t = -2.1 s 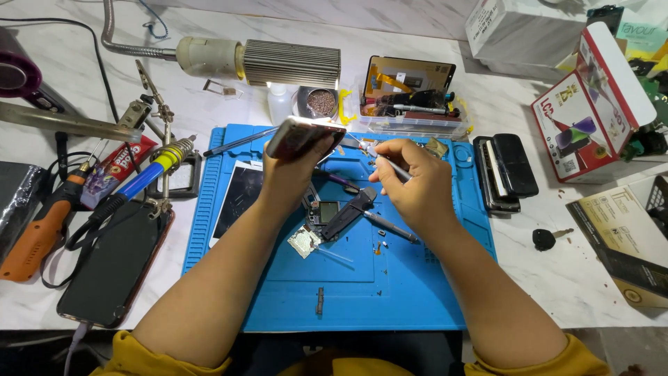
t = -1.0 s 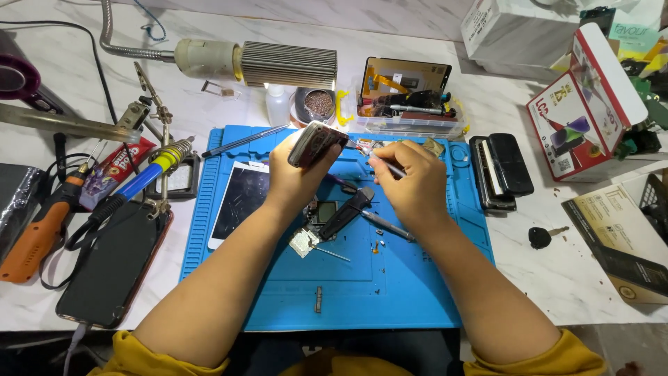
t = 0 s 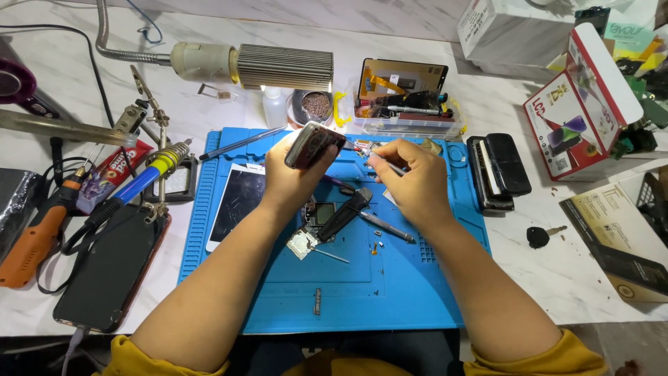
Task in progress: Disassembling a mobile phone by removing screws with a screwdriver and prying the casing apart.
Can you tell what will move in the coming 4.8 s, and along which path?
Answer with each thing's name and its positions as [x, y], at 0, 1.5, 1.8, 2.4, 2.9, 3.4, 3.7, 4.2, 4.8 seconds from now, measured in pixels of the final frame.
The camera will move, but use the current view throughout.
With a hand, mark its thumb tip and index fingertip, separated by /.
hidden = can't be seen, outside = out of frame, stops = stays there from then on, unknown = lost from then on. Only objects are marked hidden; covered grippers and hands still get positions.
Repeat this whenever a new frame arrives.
red mobile phone: [314, 146] [318, 150] [316, 148] [317, 145] [326, 147] [322, 147] [307, 143] [303, 139] [297, 139]
left hand: [332, 151]/[325, 147] [337, 150]/[331, 146] [334, 151]/[328, 148] [334, 151]/[328, 147] [345, 158]/[335, 149] [339, 154]/[335, 142] [328, 145]/[326, 138] [321, 140]/[313, 126] [313, 142]/[309, 124]
right hand: [372, 157]/[375, 157] [377, 150]/[382, 146] [372, 158]/[376, 154] [371, 159]/[374, 156] [377, 162]/[389, 149] [374, 163]/[378, 157] [375, 162]/[377, 148] [372, 163]/[371, 153] [373, 159]/[373, 153]

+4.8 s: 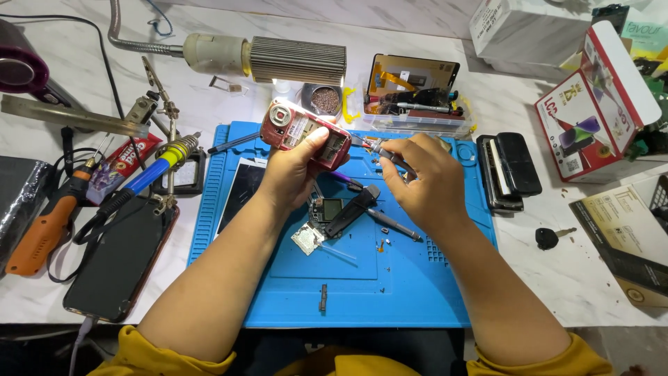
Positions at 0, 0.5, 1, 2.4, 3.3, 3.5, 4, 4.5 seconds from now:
red mobile phone: [306, 135] [306, 135] [314, 140] [391, 151] [317, 159] [312, 156] [297, 140] [290, 143]
grey precision screwdriver: [388, 156] [386, 159] [383, 152] [436, 177] [377, 170] [367, 165] [376, 175] [360, 184]
left hand: [323, 138]/[319, 120] [328, 133]/[322, 112] [338, 137]/[333, 121] [402, 161]/[407, 138] [326, 169]/[330, 157] [327, 166]/[325, 157] [251, 114]/[315, 129] [240, 122]/[312, 132]
right hand: [384, 156]/[384, 150] [383, 160]/[383, 153] [387, 163]/[383, 161] [432, 170]/[446, 165] [363, 170]/[369, 158] [364, 163]/[366, 166] [363, 170]/[366, 169] [358, 183]/[354, 181]

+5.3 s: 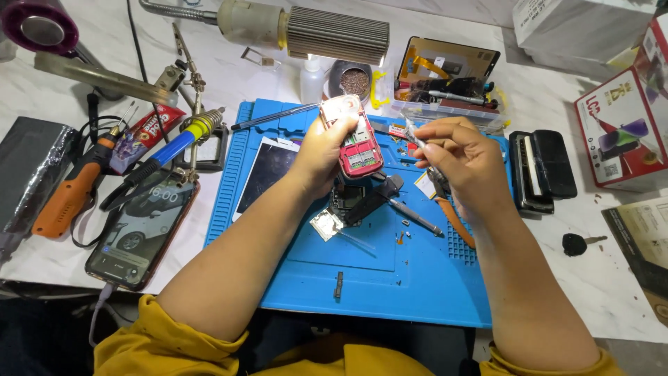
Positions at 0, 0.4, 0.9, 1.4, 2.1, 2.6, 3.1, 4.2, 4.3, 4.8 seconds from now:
red mobile phone: [352, 137] [362, 143] [366, 142] [363, 138] [360, 137] [356, 138] [364, 145] stops
grey precision screwdriver: [426, 156] [415, 128] [458, 131] [449, 149] [428, 167] [402, 168] [403, 171] [409, 157] [411, 154] [417, 158]
left hand: [357, 117]/[358, 113] [375, 134]/[340, 105] [381, 134]/[364, 112] [377, 127]/[370, 114] [375, 128]/[365, 113] [365, 123]/[354, 120] [380, 130]/[367, 123] stops
right hand: [426, 147]/[417, 138] [398, 168]/[413, 136] [453, 138]/[501, 102] [437, 153]/[478, 146] [416, 175]/[456, 161] [394, 174]/[411, 164] [389, 179]/[409, 161] [395, 168]/[418, 135] [405, 165]/[427, 129] [409, 167]/[442, 134]

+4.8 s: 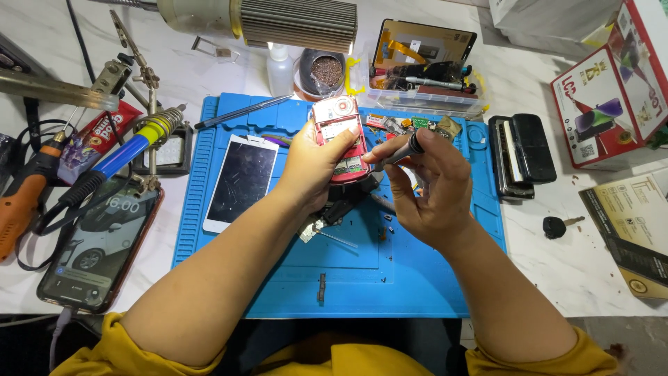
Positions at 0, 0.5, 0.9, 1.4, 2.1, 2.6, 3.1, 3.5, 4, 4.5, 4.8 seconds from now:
grey precision screwdriver: [397, 155] [390, 161] [380, 171] [372, 178] [375, 170] [374, 173] [379, 162] [380, 161] [377, 164] [380, 166] [385, 163]
right hand: [389, 163]/[422, 128] [379, 174]/[410, 142] [362, 181]/[386, 153] [365, 182]/[372, 173] [373, 177]/[375, 159] [358, 190]/[378, 167] [369, 169]/[396, 150] [373, 170]/[385, 149] [371, 175]/[385, 151] [374, 172]/[384, 154] [373, 174]/[394, 149]

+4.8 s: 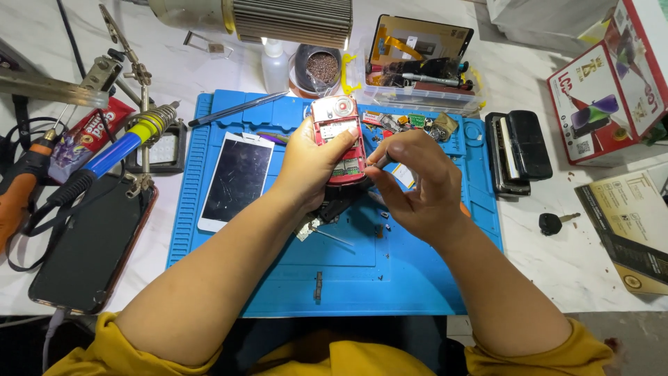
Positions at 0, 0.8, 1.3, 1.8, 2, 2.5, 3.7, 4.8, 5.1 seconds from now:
red mobile phone: [339, 141] [337, 137] [342, 117] [330, 123] [338, 127] [348, 133] [356, 143] [362, 143] [364, 146]
grey precision screwdriver: [382, 160] [412, 151] [415, 152] [406, 150] [409, 153] [397, 173] [374, 173] [378, 179] [387, 181]
left hand: [357, 124]/[345, 115] [352, 126]/[342, 108] [355, 126]/[350, 122] [313, 94]/[338, 93] [309, 94]/[354, 99] [310, 101]/[364, 102] [327, 107]/[377, 116] [326, 108]/[385, 122] [330, 111]/[383, 122]
right hand: [370, 170]/[391, 146] [401, 162]/[442, 131] [408, 160]/[445, 137] [395, 161]/[431, 134] [395, 164]/[433, 137] [380, 185]/[435, 167] [357, 197]/[390, 164] [366, 187]/[404, 169] [372, 192]/[419, 167]

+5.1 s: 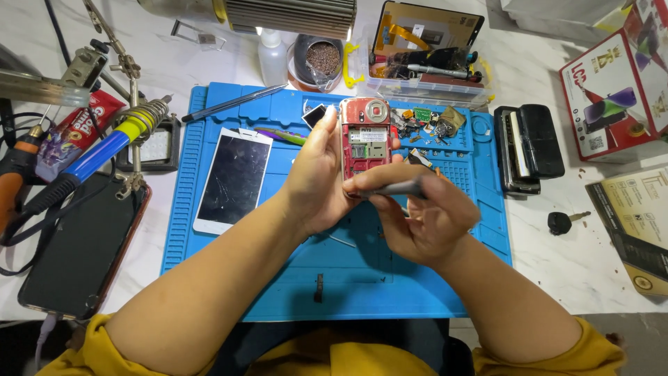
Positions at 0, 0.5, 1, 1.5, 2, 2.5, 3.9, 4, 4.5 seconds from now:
red mobile phone: [366, 144] [380, 160] [382, 166] [383, 165] [385, 169] [381, 167] [367, 153] [369, 154] [375, 164]
grey precision screwdriver: [392, 189] [441, 173] [426, 168] [415, 169] [419, 154] [421, 157] [443, 151] [445, 151] [404, 157]
left hand: [331, 107]/[387, 118] [362, 124]/[404, 132] [366, 129]/[407, 133] [366, 128]/[406, 133] [369, 131]/[404, 132] [367, 130]/[402, 130] [340, 110]/[393, 116] [341, 110]/[394, 119] [354, 121]/[395, 134]
right hand: [376, 198]/[430, 177] [412, 181]/[493, 180] [396, 174]/[473, 172] [388, 179]/[456, 170] [405, 169]/[465, 141] [409, 169]/[472, 140] [430, 157]/[491, 147] [429, 157]/[488, 143] [386, 164]/[415, 141]

